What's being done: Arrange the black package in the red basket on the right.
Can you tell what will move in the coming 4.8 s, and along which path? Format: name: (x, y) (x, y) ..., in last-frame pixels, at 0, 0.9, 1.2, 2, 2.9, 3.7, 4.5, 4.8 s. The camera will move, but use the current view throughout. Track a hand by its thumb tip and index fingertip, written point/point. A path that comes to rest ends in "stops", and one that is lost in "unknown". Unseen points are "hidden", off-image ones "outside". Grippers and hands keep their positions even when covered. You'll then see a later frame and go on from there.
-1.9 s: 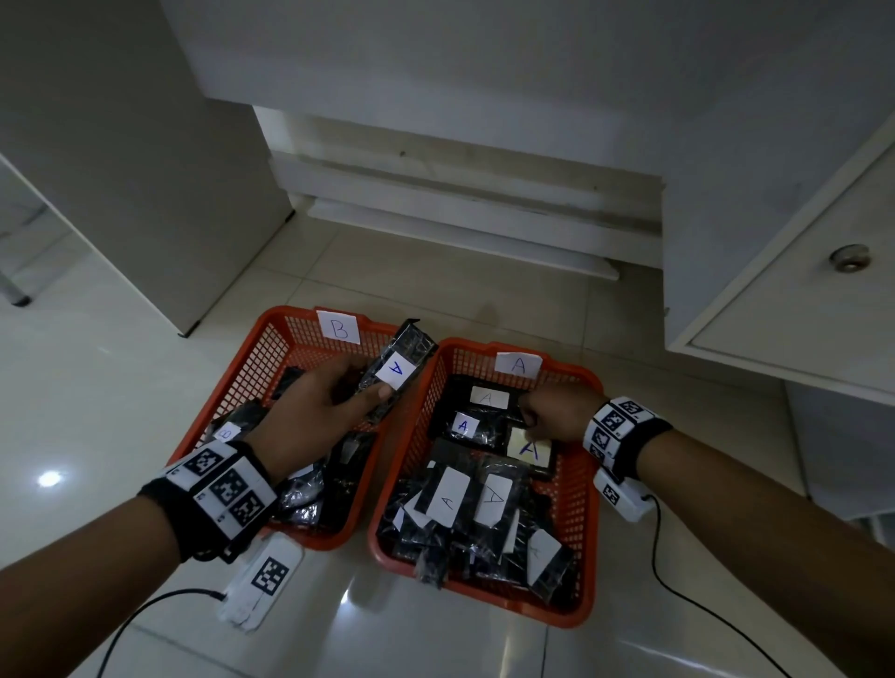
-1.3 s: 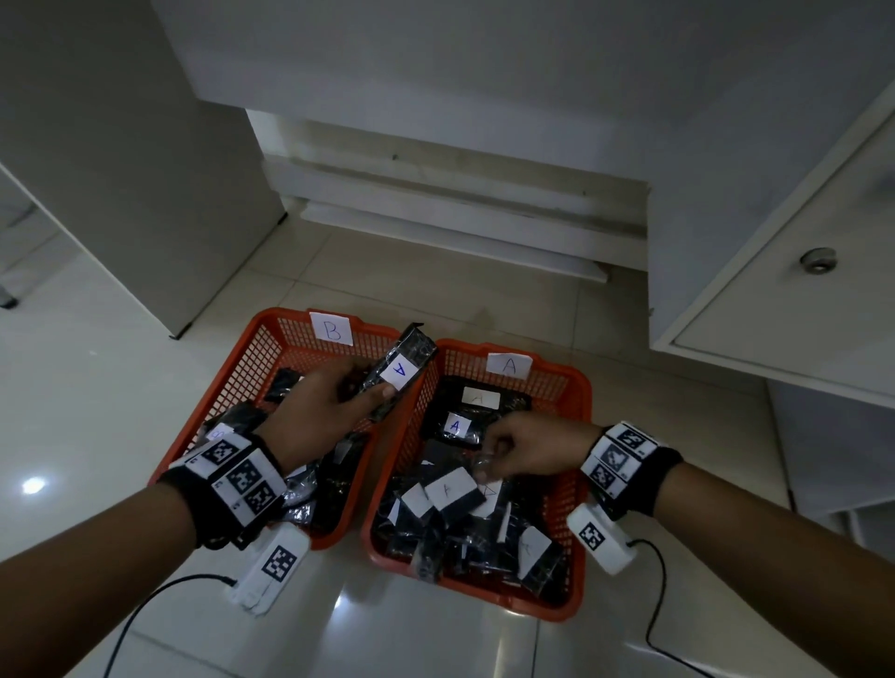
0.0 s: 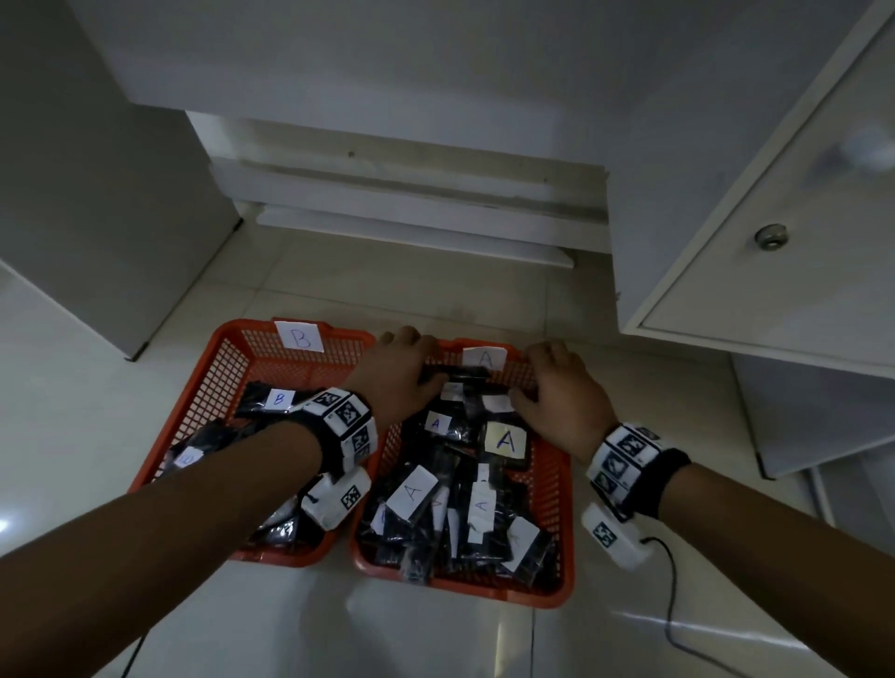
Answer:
black package labeled A: (468, 380) (478, 398) (478, 401) (478, 401) (478, 401) (478, 401) (478, 401) hidden
black package labeled A: (411, 493) (401, 468) (406, 426) (437, 442) (473, 370) stops
black package labeled A: hidden hidden hidden hidden hidden (433, 419) (475, 373) (459, 390)
left hand: (443, 380)/(432, 359) (421, 470)/(419, 460) (415, 396)/(416, 399) (418, 512)/(415, 477) (405, 501)/(395, 470) (397, 509)/(393, 461) (416, 502)/(403, 474) (411, 500)/(402, 477)
right hand: (513, 392)/(524, 366) (510, 386)/(515, 386) (497, 470)/(501, 466) (450, 470)/(431, 436) (505, 384)/(508, 367) (458, 384)/(457, 396) (515, 365)/(516, 373) (493, 397)/(505, 373)

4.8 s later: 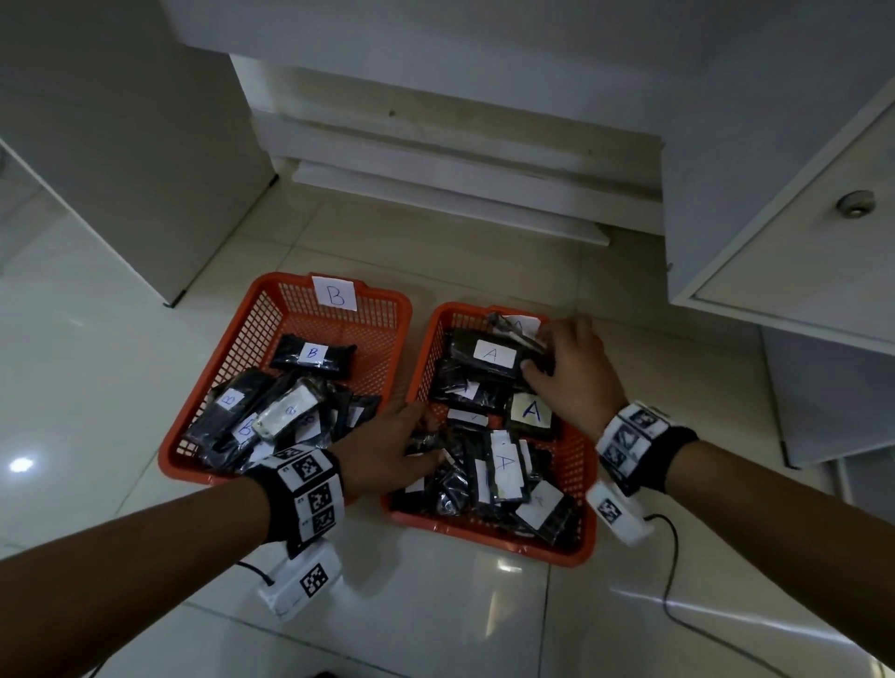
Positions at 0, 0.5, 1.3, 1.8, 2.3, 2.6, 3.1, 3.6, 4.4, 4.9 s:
black package with long A label: (506, 466) (515, 453) (555, 457) (492, 476) (476, 464) (503, 391) (492, 352) (508, 365) stops
black package labeled A: (482, 482) (482, 482) (456, 465) (431, 365) (428, 361) (418, 354) (439, 368) (458, 344) (468, 339) (483, 348)
wide black package labeled A: (541, 507) (541, 507) (541, 507) (541, 507) (541, 507) (541, 507) (541, 507) (541, 507) (561, 383) (557, 377)
left hand: (443, 454)/(434, 432) (436, 465)/(438, 430) (458, 443)/(453, 409) (428, 352)/(409, 340) (422, 346)/(406, 335) (413, 338)/(394, 327) (427, 354)/(406, 345) (440, 330)/(421, 321) (440, 326)/(418, 320) (454, 314)/(425, 300)
right hand: (526, 364)/(539, 341) (509, 439)/(511, 420) (553, 422)/(551, 420) (512, 437)/(496, 426) (506, 441)/(491, 434) (526, 364)/(525, 377) (507, 348)/(513, 329) (528, 471)/(529, 454) (579, 353)/(574, 360) (583, 354)/(576, 362)

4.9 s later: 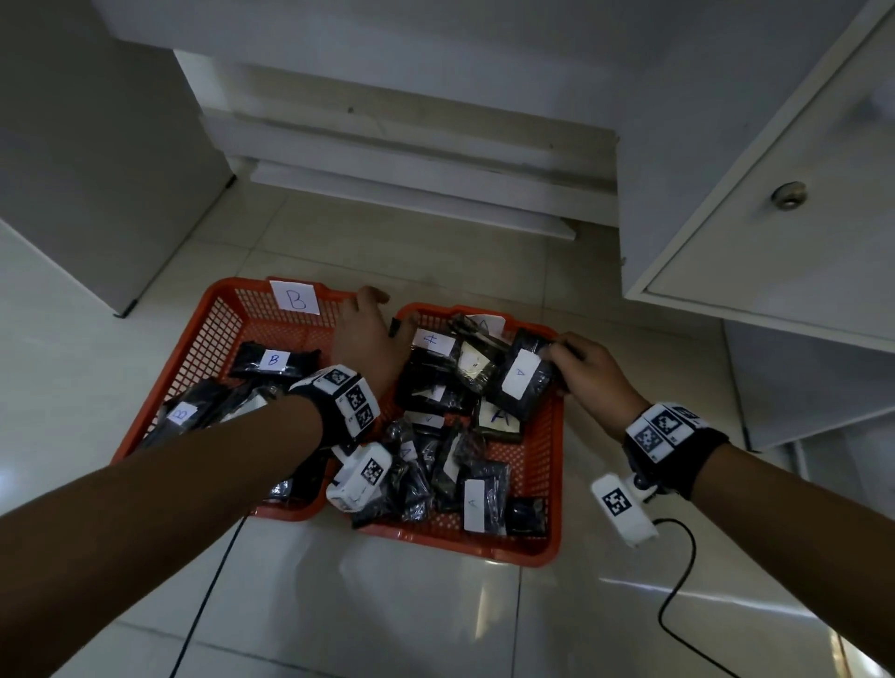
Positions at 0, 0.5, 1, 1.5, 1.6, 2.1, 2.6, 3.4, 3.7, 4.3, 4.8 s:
wide black package labeled A: (520, 375) (542, 378) (545, 381) (548, 382) (545, 387) (522, 438) (519, 441) (527, 427) (534, 417) (541, 406) (507, 478)
black package with white label: (480, 502) (478, 504) (415, 415) (436, 412) (436, 412) hidden hidden hidden hidden hidden hidden
small black package: (524, 516) (524, 516) (524, 516) (518, 531) (515, 533) (470, 423) hidden hidden hidden hidden hidden
left hand: (415, 315)/(386, 302) (473, 480)/(482, 459) (414, 390)/(415, 360) (518, 539)/(521, 507) (515, 529)/(518, 506) (450, 394)/(443, 384) (460, 452)/(488, 414) (434, 434)/(449, 399) (496, 470)/(492, 426) (481, 436)/(479, 415) (434, 404)/(442, 373)
right hand: (546, 351)/(539, 359) (565, 351)/(561, 364) (568, 354)/(562, 366) (572, 356)/(565, 365) (567, 359)/(563, 357) (532, 412)/(530, 396) (529, 413)/(528, 402) (539, 397)/(537, 388) (550, 391)/(551, 382) (559, 379)/(558, 372) (520, 451)/(517, 432)

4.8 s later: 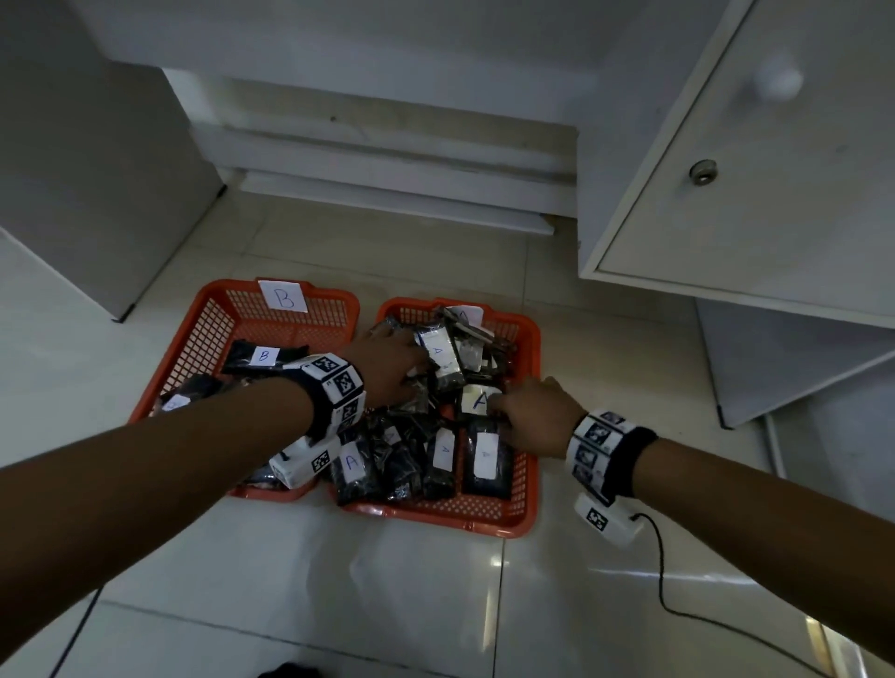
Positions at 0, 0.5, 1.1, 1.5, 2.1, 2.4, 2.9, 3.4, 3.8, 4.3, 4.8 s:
black package with long A label: (441, 351) (441, 351) (441, 351) (441, 351) (441, 351) (441, 351) (441, 351) (441, 351) (441, 351) (436, 372) (501, 374)
shiny black package labeled A: (352, 464) (352, 464) (357, 463) (364, 453) (358, 358) (354, 364) (340, 357) (338, 355) (337, 354) (347, 369) (340, 360)
slim black package with white label: (443, 452) (443, 452) (429, 450) (471, 401) hidden hidden hidden hidden hidden hidden hidden
left hand: (415, 390)/(423, 361) (391, 418)/(396, 371) (360, 489)/(379, 422) (365, 481)/(377, 431) (378, 373)/(355, 340) (373, 381)/(353, 348) (362, 369)/(338, 341) (360, 366)/(336, 339) (361, 364)/(335, 339) (361, 375)/(342, 352) (357, 363)/(338, 340)
right hand: (498, 431)/(497, 415) (457, 450)/(456, 423) (441, 430)/(448, 417) (476, 360)/(472, 368) (436, 454)/(438, 405) (445, 433)/(447, 411) (484, 421)/(477, 387) (417, 421)/(425, 407) (500, 393)/(512, 367) (435, 392)/(453, 351) (508, 367)/(528, 346)

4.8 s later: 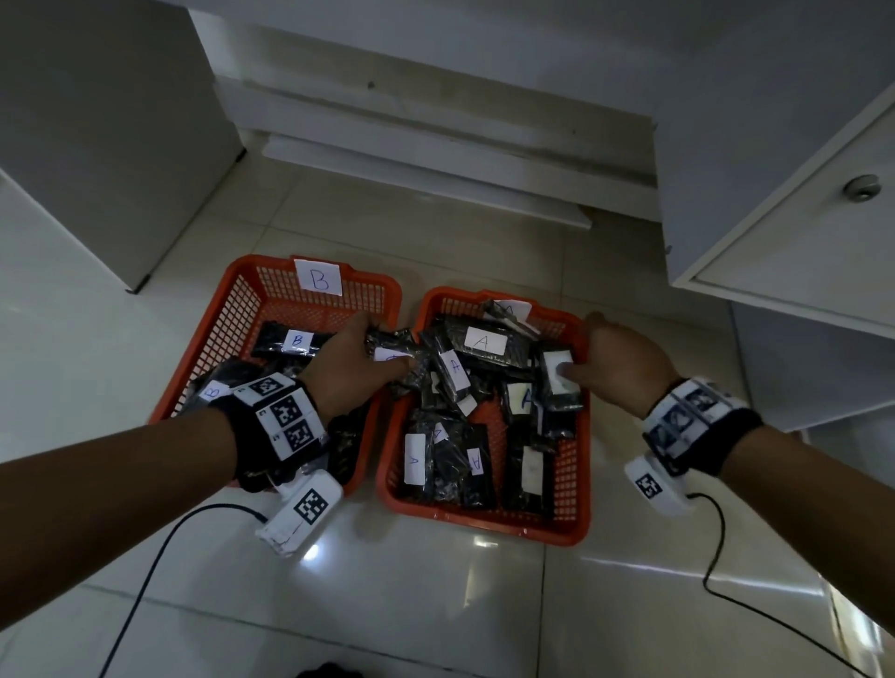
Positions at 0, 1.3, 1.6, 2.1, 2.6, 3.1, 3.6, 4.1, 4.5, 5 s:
black package labeled A: (453, 370) (532, 363) (536, 345) stops
shiny black package labeled A: (396, 354) (397, 354) (396, 363) (400, 361) (392, 366) (403, 364) (454, 320) (468, 335) stops
clear-wrapped black package labeled A: hidden (445, 462) (445, 462) (446, 463) (452, 462) (516, 405) (546, 373) (555, 407) (563, 412) (565, 414)
left hand: (415, 359)/(392, 332) (418, 358)/(393, 332) (413, 368)/(391, 342) (418, 366)/(396, 337) (405, 369)/(384, 345) (419, 372)/(397, 345) (464, 324)/(445, 305) (466, 320)/(438, 293) (465, 500)/(472, 454) (439, 487)/(460, 429)
right hand: (564, 369)/(585, 349) (560, 353)/(560, 364) (563, 339)/(561, 347) (446, 453)/(452, 421) (449, 456)/(452, 422) (531, 381)/(531, 377) (572, 352)/(572, 348) (576, 384)/(576, 377) (585, 388)/(584, 382) (590, 391)/(590, 385)

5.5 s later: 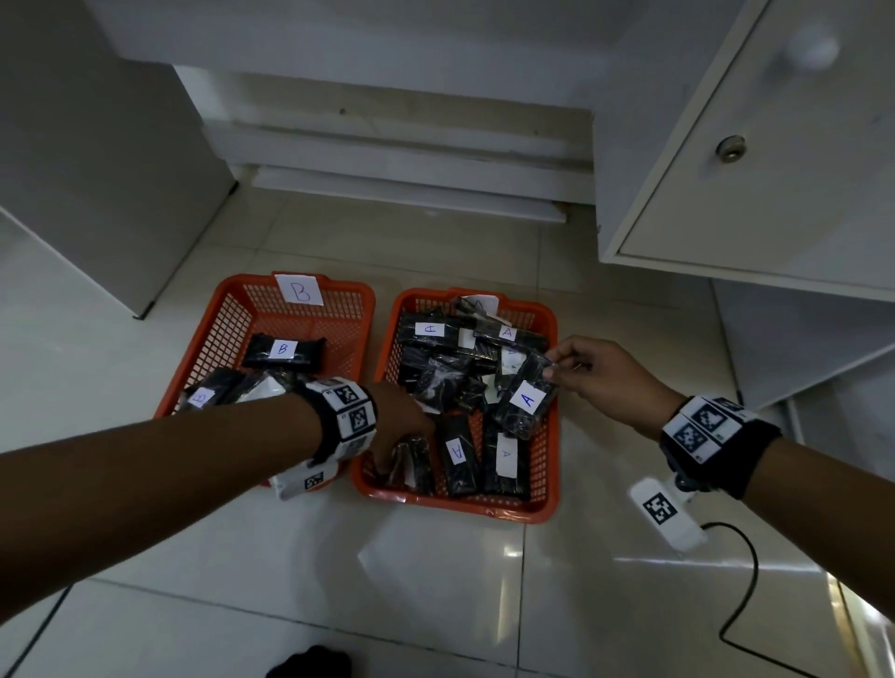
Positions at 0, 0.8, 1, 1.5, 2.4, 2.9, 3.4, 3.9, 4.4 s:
black package labeled A: hidden hidden hidden hidden hidden hidden (448, 335) (456, 329) (444, 358)
shiny black package labeled A: (429, 331) (429, 331) (429, 331) (429, 331) (429, 331) (423, 337) (408, 303) (412, 311) hidden
clear-wrapped black package labeled A: (526, 398) (538, 386) (524, 443) (521, 447) (515, 452) stops
slim black package labeled A: (387, 447) (387, 447) (387, 447) (386, 439) (489, 455) (466, 460) stops
left hand: (382, 464)/(429, 436) (483, 421)/(478, 392) (427, 407)/(424, 389) (393, 377)/(394, 360) (407, 364)/(404, 338) (426, 363)/(429, 318) (413, 327)/(405, 301) (415, 328)/(413, 302) (426, 332)/(419, 334)
right hand: (546, 372)/(546, 367) (557, 355)/(552, 352) (524, 407)/(519, 406) (420, 425)/(413, 411) (479, 423)/(486, 426) (459, 365)/(461, 318) (456, 369)/(468, 330) (458, 358)/(474, 326) (458, 357)/(453, 348)

